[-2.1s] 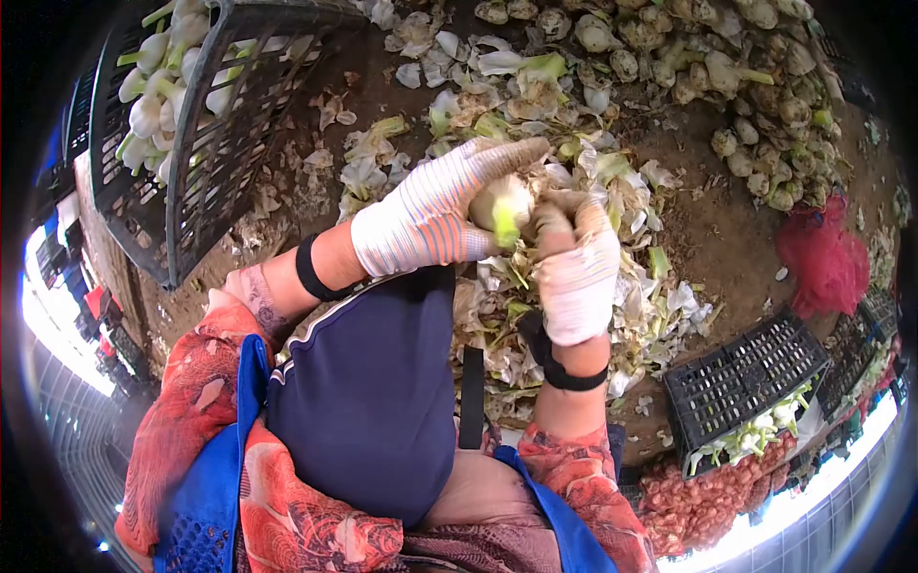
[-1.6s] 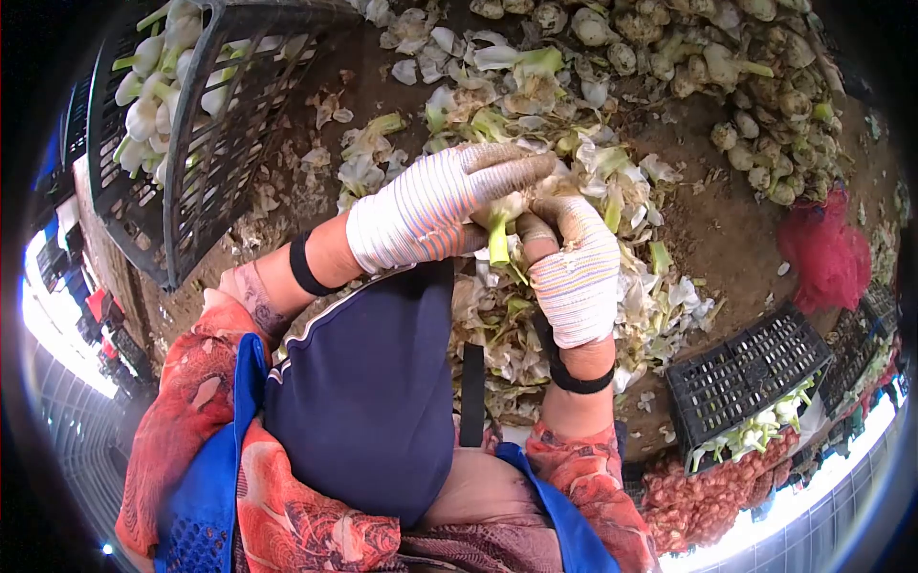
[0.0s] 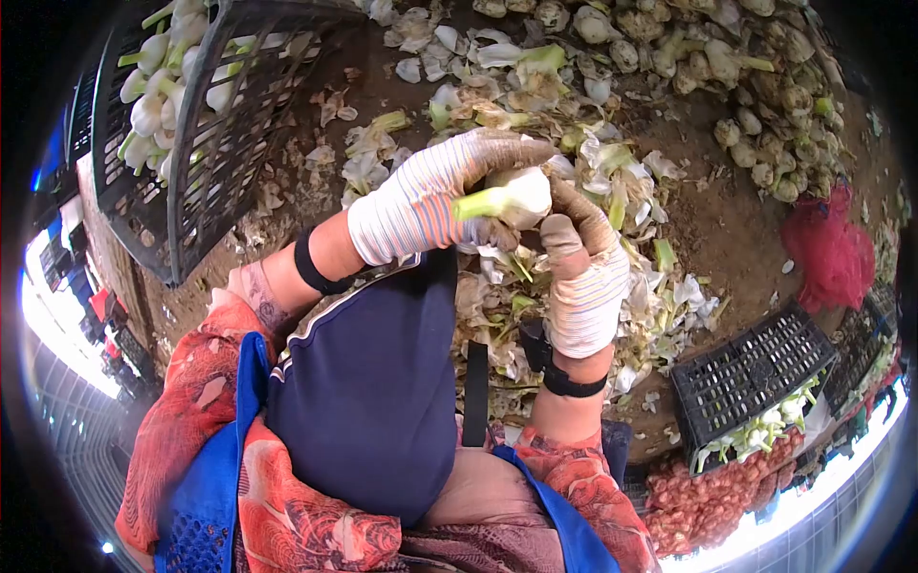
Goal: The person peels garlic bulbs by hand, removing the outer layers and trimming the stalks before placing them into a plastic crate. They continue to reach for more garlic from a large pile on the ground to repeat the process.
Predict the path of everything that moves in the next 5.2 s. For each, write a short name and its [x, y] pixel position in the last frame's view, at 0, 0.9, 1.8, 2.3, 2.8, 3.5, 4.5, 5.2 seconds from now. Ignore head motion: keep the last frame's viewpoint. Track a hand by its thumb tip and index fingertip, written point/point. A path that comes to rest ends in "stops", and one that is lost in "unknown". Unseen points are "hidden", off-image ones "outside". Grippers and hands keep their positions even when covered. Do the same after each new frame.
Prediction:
garlic bulb with green stalk: [522, 198] [548, 264] [508, 201] [504, 199] [484, 211] [504, 183] [498, 190] [491, 191]
left hand: [521, 240]/[553, 154] [515, 325]/[571, 238] [473, 211]/[486, 167] [490, 214]/[508, 166] [479, 173]/[493, 180] [514, 234]/[529, 142] [500, 250]/[531, 152] [492, 219]/[510, 162]
right hand: [562, 213]/[548, 186] [526, 172]/[546, 134] [514, 210]/[540, 179] [519, 207]/[533, 180] [545, 228]/[530, 185] [518, 208]/[544, 174] [535, 212]/[528, 174] [517, 219]/[518, 191]

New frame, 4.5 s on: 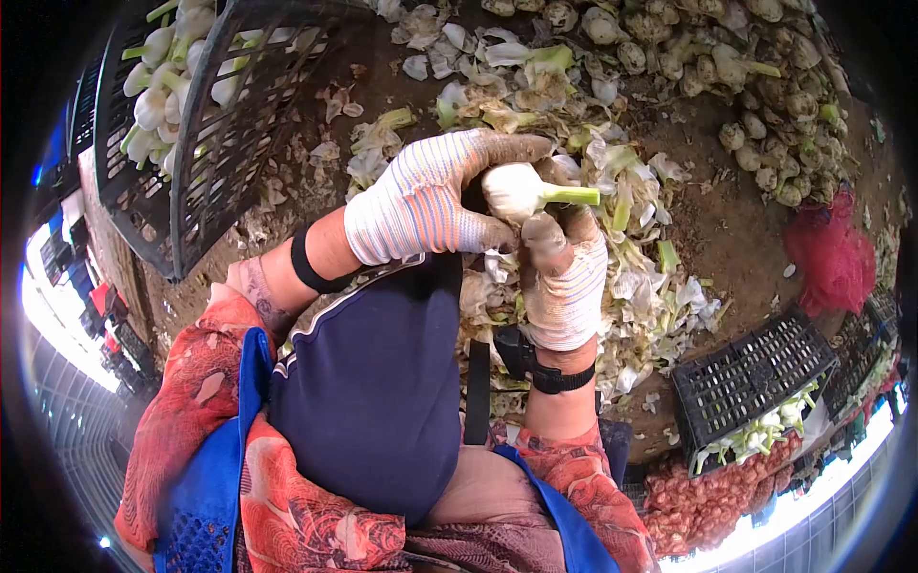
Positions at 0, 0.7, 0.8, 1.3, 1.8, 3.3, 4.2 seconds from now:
garlic bulb with green stalk: [515, 192] [503, 192] [506, 198] [513, 188] [542, 196] [522, 183] hidden
left hand: [507, 250]/[539, 153] [501, 219]/[518, 162] [489, 221]/[514, 180] [518, 222]/[539, 157] [520, 227]/[564, 168] [501, 181]/[506, 171] [432, 81]/[449, 113]
right hand: [544, 214]/[537, 174] [524, 219]/[525, 191] [523, 213]/[524, 185] [557, 199]/[551, 184] [551, 230]/[562, 171] [531, 224]/[529, 183] [527, 58]/outside

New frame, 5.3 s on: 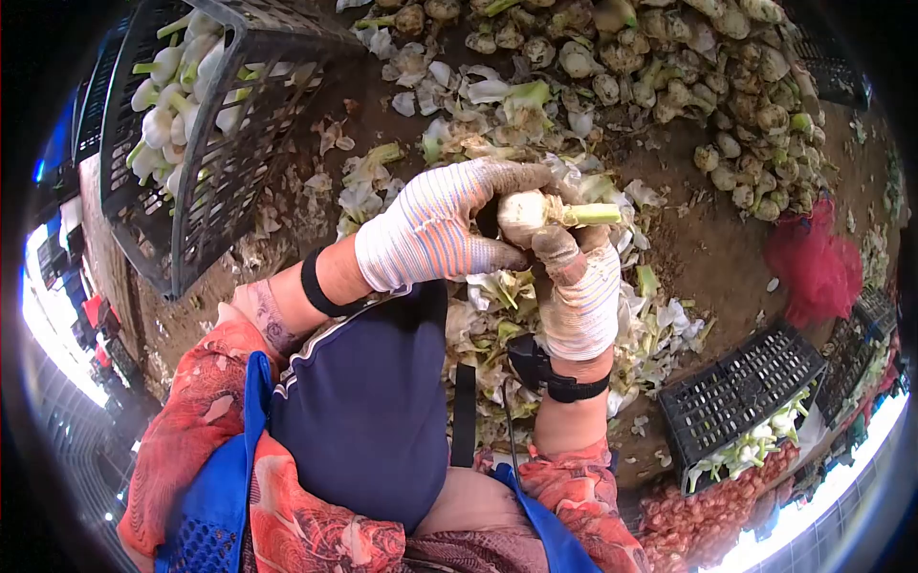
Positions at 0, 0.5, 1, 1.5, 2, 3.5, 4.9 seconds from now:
garlic bulb with long pale stalk: [526, 216] [512, 207] [485, 217] [498, 201] [505, 239] [531, 234] hidden
left hand: [528, 269]/[555, 180] [513, 257]/[529, 174] [489, 189]/[536, 192] [518, 242]/[534, 179] [498, 304]/[531, 215] [469, 180]/[494, 157] [511, 182]/[524, 94]
right hand: [548, 228]/[549, 183] [543, 230]/[534, 194] [519, 242]/[510, 208] [531, 246]/[535, 212] [537, 225]/[549, 193] [559, 264]/[511, 227] [568, 178]/[565, 158]

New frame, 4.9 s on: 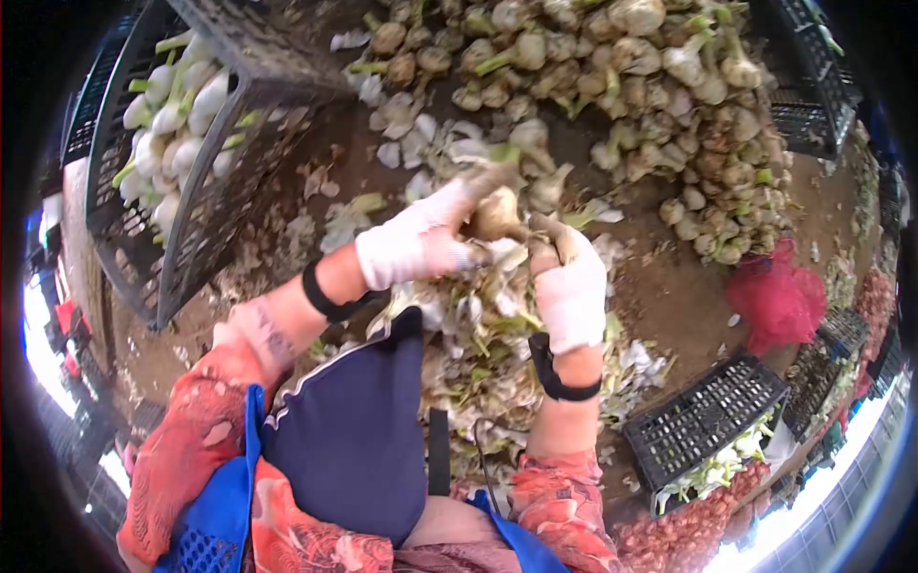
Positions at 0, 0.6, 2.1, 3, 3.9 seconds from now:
large garlic bulb with short stalk: [495, 213] [510, 265] [507, 283] [481, 274] [488, 277]
left hand: [491, 248]/[508, 166] [490, 311]/[532, 237] [488, 313]/[517, 247] [456, 232]/[457, 237] [393, 184]/[418, 202]
right hand: [543, 244]/[541, 224] [525, 276]/[526, 252] [510, 311]/[531, 254] [487, 295]/[497, 249] [501, 305]/[469, 279]

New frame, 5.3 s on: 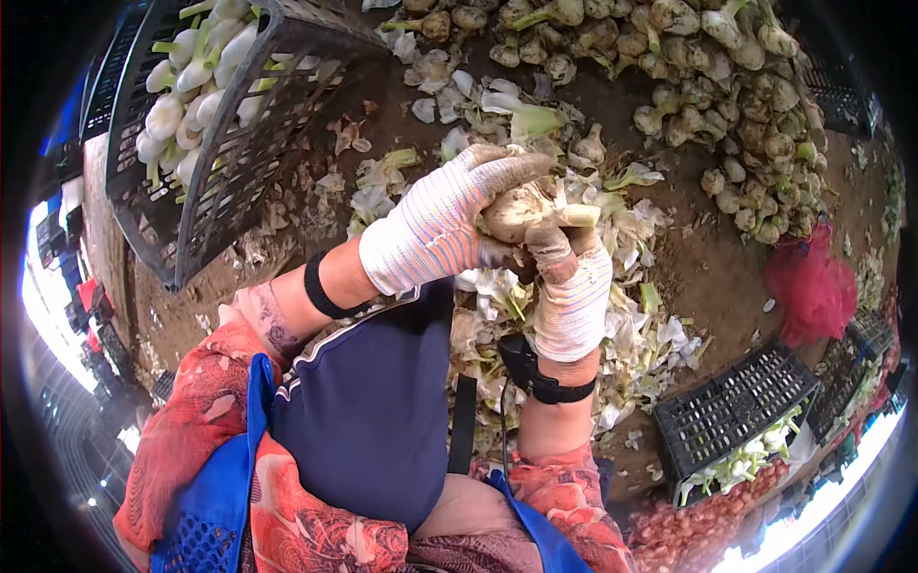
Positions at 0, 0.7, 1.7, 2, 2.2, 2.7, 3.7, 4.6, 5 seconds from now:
garlic bulb with pale stalk: [519, 211] [509, 209] [542, 235] [525, 247] [526, 245] [516, 229] hidden hidden hidden
small garlic bulb with short stalk: [588, 149] [588, 149] [588, 149] [588, 149] [588, 149] [588, 149] hidden [515, 216] [513, 224]
left hand: [518, 262]/[549, 159] [531, 257]/[532, 176] [501, 244]/[524, 207] [498, 239]/[510, 221] [502, 206]/[500, 209] [449, 123]/[476, 141] [370, 87]/[398, 108] [507, 258]/[541, 180] [526, 255]/[537, 201]
right hand: [542, 224]/[541, 208] [545, 229]/[553, 199] [546, 248]/[578, 207] [515, 266]/[550, 211] [522, 268]/[556, 216] [513, 263]/[520, 209] [577, 142]/[595, 120] [526, 222]/[525, 195] [537, 237]/[523, 216]

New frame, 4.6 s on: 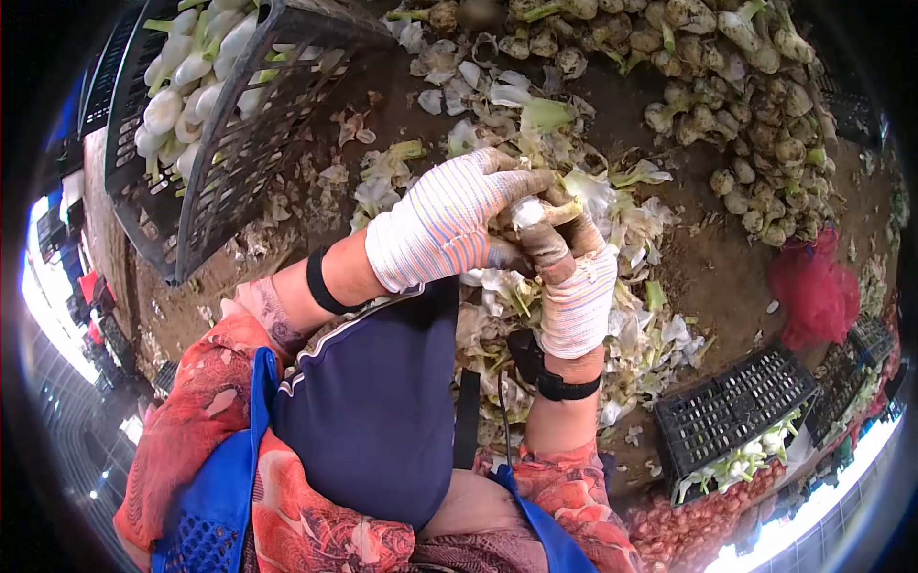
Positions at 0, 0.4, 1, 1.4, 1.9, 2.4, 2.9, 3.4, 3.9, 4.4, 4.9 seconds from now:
small garlic bulb with short stalk: [525, 215] [524, 224] [531, 214] [536, 221] [543, 228] [531, 211] [554, 187] hidden hidden hidden hidden
small garlic bulb with thin stalk: hidden hidden hidden hidden hidden hidden hidden hidden [716, 119] [569, 174] [567, 207]
left hand: [515, 257]/[552, 179] [536, 257]/[548, 200] [532, 233]/[555, 193] [529, 266]/[564, 187] [518, 229]/[536, 199] [496, 156]/[503, 165] [495, 146]/[494, 148] [498, 159]/[496, 163] [538, 169]/[532, 170] [586, 207]/[585, 148] [561, 246]/[584, 173]
right hand: [536, 223]/[536, 194] [547, 237]/[533, 215] [564, 222]/[557, 214] [555, 251]/[575, 200] [539, 250]/[564, 206] [529, 240]/[529, 192] [559, 200]/[544, 175] [623, 81]/[648, 50] [694, 123]/[720, 118] [606, 202]/[629, 170] [598, 218]/[583, 185]

